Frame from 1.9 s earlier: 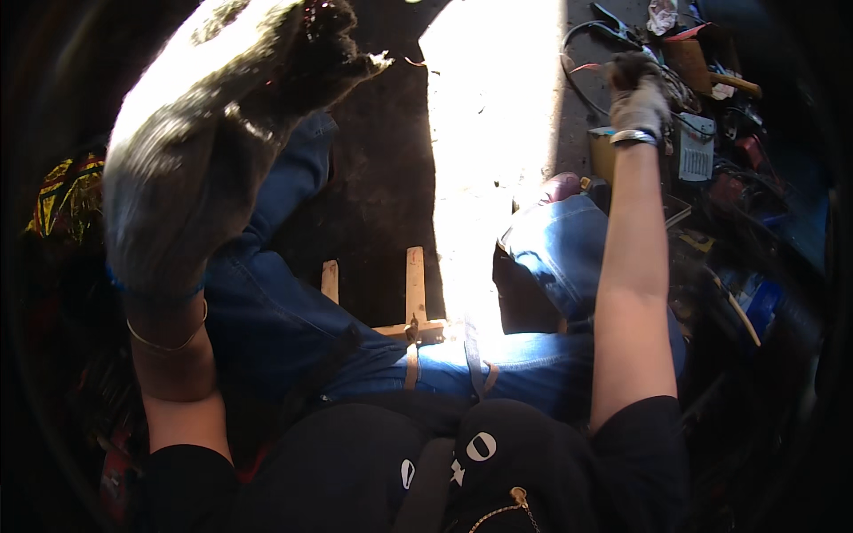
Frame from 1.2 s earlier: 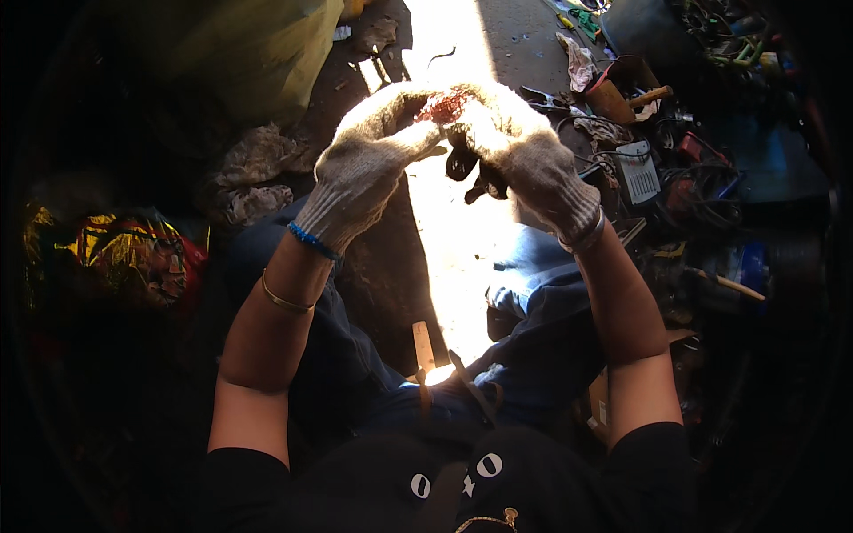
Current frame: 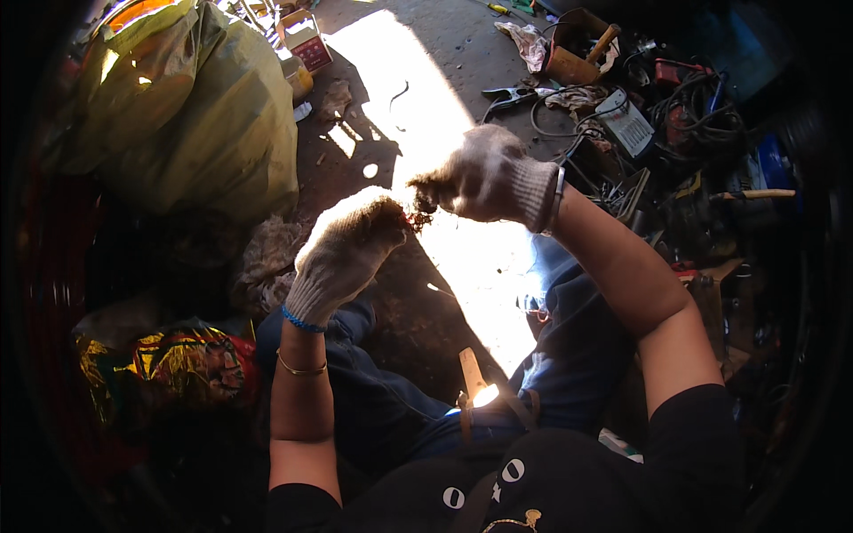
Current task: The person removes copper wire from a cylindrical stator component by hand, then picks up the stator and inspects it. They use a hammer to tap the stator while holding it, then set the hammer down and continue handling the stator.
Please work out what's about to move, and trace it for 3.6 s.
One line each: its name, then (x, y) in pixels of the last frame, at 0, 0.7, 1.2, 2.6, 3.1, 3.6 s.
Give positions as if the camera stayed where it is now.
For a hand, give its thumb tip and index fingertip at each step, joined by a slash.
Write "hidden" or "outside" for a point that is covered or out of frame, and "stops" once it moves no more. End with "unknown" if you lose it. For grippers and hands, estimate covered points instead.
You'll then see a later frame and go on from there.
bundle of copper wire: (416, 217) (419, 228) (405, 222) (413, 221) (404, 216) (331, 165)
left hand: (401, 232)/(398, 216) (405, 230)/(394, 224) (396, 226)/(370, 172) (400, 218)/(395, 198) (400, 214)/(389, 183) (327, 186)/(308, 161)
right hand: (442, 201)/(425, 187) (431, 198)/(420, 190) (415, 196)/(409, 192) (425, 185)/(423, 178) (416, 209)/(420, 203) (400, 236)/(389, 228)

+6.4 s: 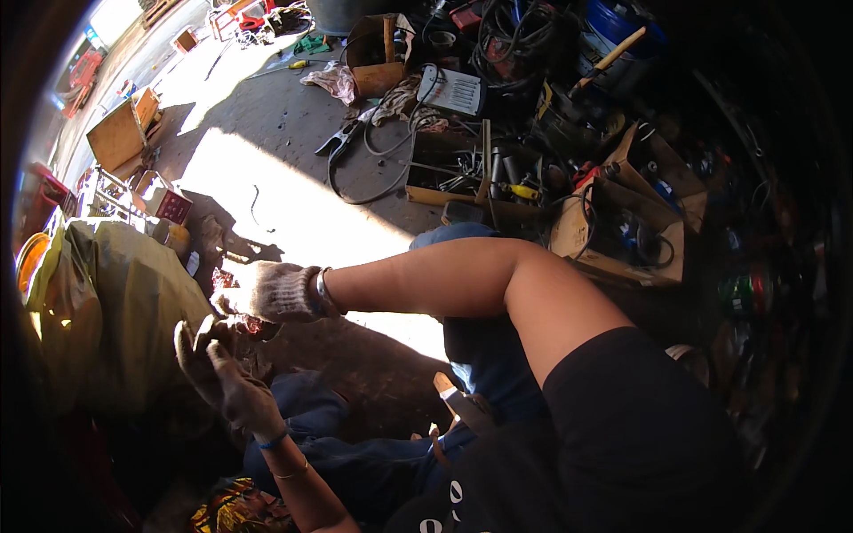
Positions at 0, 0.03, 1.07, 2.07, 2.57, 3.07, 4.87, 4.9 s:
bundle of copper wire: (232, 298) (232, 299) (217, 358) hidden hidden hidden hidden hidden
left hand: (210, 345)/(188, 326) (207, 346)/(188, 326) (183, 352)/(189, 329) (249, 357)/(263, 352) (289, 364)/(296, 367) (172, 160)/(185, 167) (252, 13)/(248, 16) (255, 13)/(253, 13)
right hand: (247, 319)/(229, 305) (250, 325)/(231, 308) (325, 254)/(316, 252) (330, 308)/(325, 302) (347, 274)/(362, 270) (443, 89)/(462, 109) outside outside

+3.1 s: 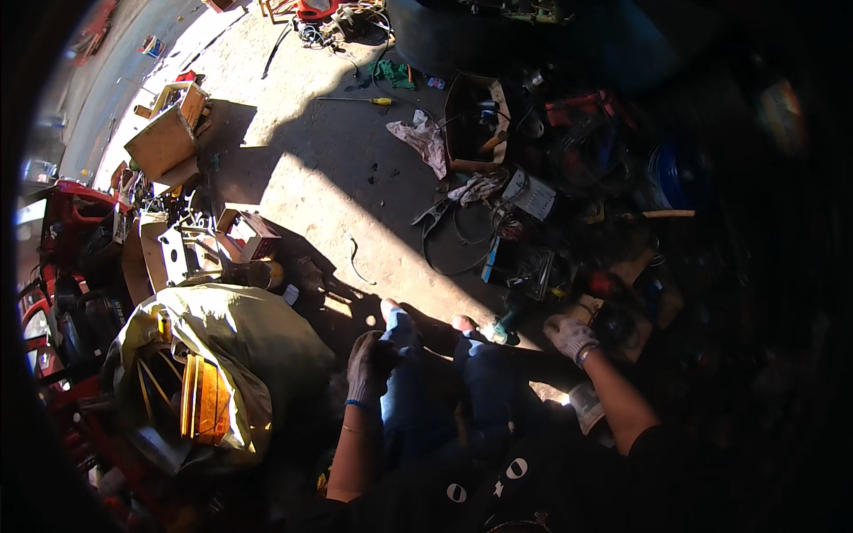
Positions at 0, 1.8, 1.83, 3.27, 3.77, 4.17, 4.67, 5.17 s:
cylindrical stator with copper windings: hidden hidden hidden hidden hidden (521, 86) (510, 73) (425, 84)
left hand: (371, 336)/(378, 335) (348, 67)/(344, 74) (349, 64)/(349, 69) (411, 9)/outside (406, 11)/(408, 3) (424, 15)/(422, 10) (434, 14)/(430, 10) (409, 83)/(414, 90)
right hand: (542, 328)/(546, 324) (569, 77)/(583, 87) (565, 84)/(580, 94) (540, 112)/(543, 108) (517, 82)/(522, 84) (519, 77)/(522, 77) (531, 60)/(522, 60) (436, 76)/(436, 77)

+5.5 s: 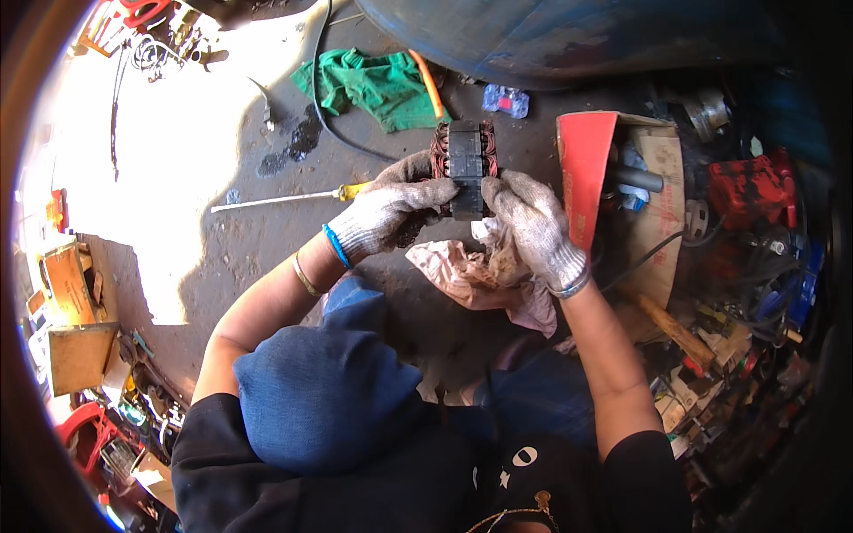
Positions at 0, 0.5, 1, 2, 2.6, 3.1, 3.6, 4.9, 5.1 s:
bundle of copper wire: (404, 236) (389, 243) (386, 248) hidden hidden hidden hidden hidden hidden
cylindrical stator with copper windings: (465, 168) (445, 174) (443, 183) (440, 173) (442, 173) (465, 189) (462, 193) (471, 184) (467, 187)
left hand: (457, 180)/(468, 163) (430, 212)/(441, 190) (428, 221)/(437, 204) (441, 234)/(450, 193) (455, 231)/(450, 185) (476, 222)/(485, 179) (471, 226)/(483, 186) (463, 239)/(479, 184) (463, 246)/(475, 182)
right hand: (490, 188)/(479, 189) (474, 228)/(471, 215) (467, 239)/(463, 222) (475, 223)/(474, 208) (502, 191)/(493, 172) (509, 167)/(501, 146) (513, 165)/(497, 145) (510, 170)/(513, 144) (521, 153)/(511, 140)

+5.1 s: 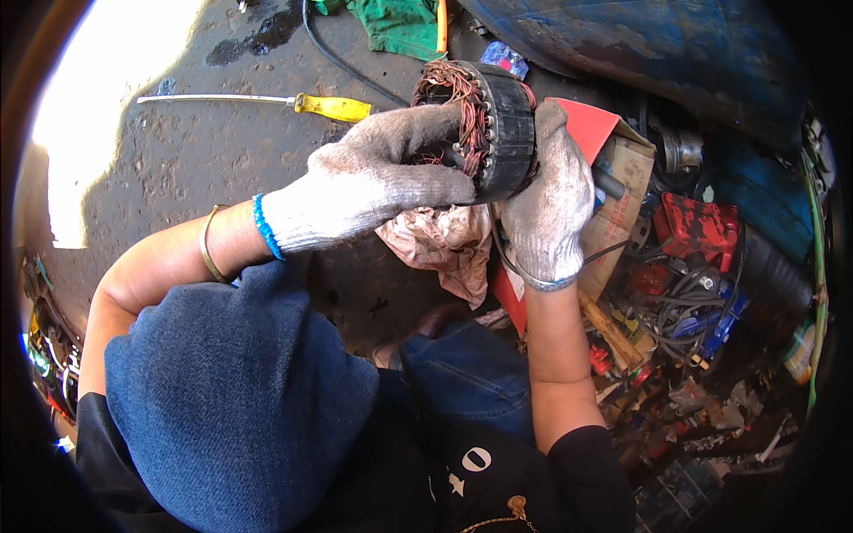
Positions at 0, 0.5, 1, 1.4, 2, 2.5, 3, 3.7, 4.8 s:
bundle of copper wire: hidden hidden (411, 187) (608, 211) (674, 329) (648, 310) (668, 327) (678, 337) hidden
cylindrical stator with copper windings: (476, 131) (490, 142) (584, 137) (691, 152) (743, 204) (737, 210) (731, 216) (725, 213) (727, 246)
left hand: (469, 195)/(488, 129) (470, 179)/(504, 109) (528, 135)/(516, 117) (733, 202)/(662, 128) (760, 262)/(728, 193) (747, 266)/(703, 179) (750, 290)/(720, 207) (759, 308)/(730, 228) (700, 362)/(700, 255)
right hand: (544, 117)/(529, 101) (539, 132)/(509, 113) (532, 158)/(562, 120) (619, 158)/(651, 135) (740, 211)/(738, 171) (719, 237)/(749, 210) (752, 235)/(738, 181) (731, 225)/(747, 192) (762, 257)/(761, 201)

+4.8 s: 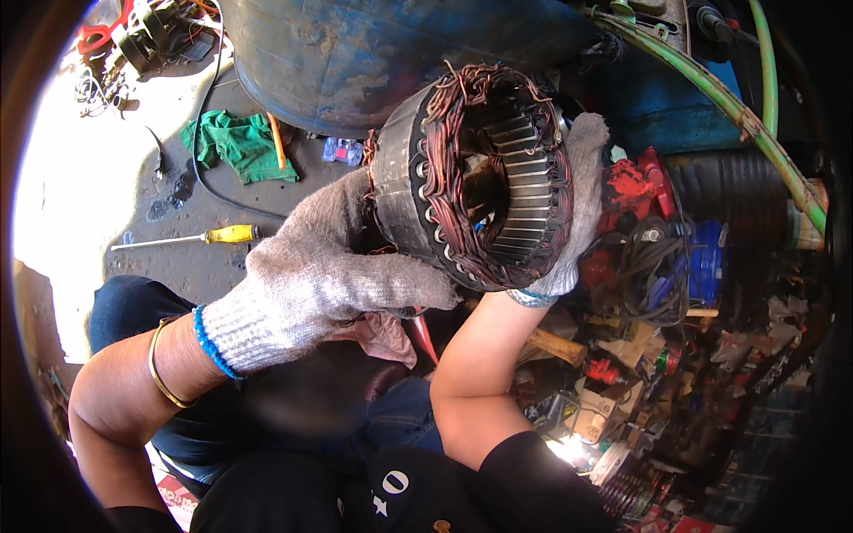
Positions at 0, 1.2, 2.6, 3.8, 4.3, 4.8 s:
bundle of copper wire: hidden (324, 304) (321, 299) (313, 244) (313, 256) (291, 248)
cylindrical stator with copper windings: (471, 177) (394, 159) (376, 167) (420, 142) (425, 152) (580, 154)
left hand: (449, 310)/(436, 208) (356, 142)/(391, 148) (356, 165)/(428, 210) (393, 147)/(381, 133) (371, 139)/(367, 117) (353, 116)/(360, 101)
right hand: (583, 152)/(545, 103) (543, 101)/(479, 84) (477, 114)/(462, 77) (462, 125)/(451, 103) (444, 144)/(470, 107) (610, 186)/(604, 158)

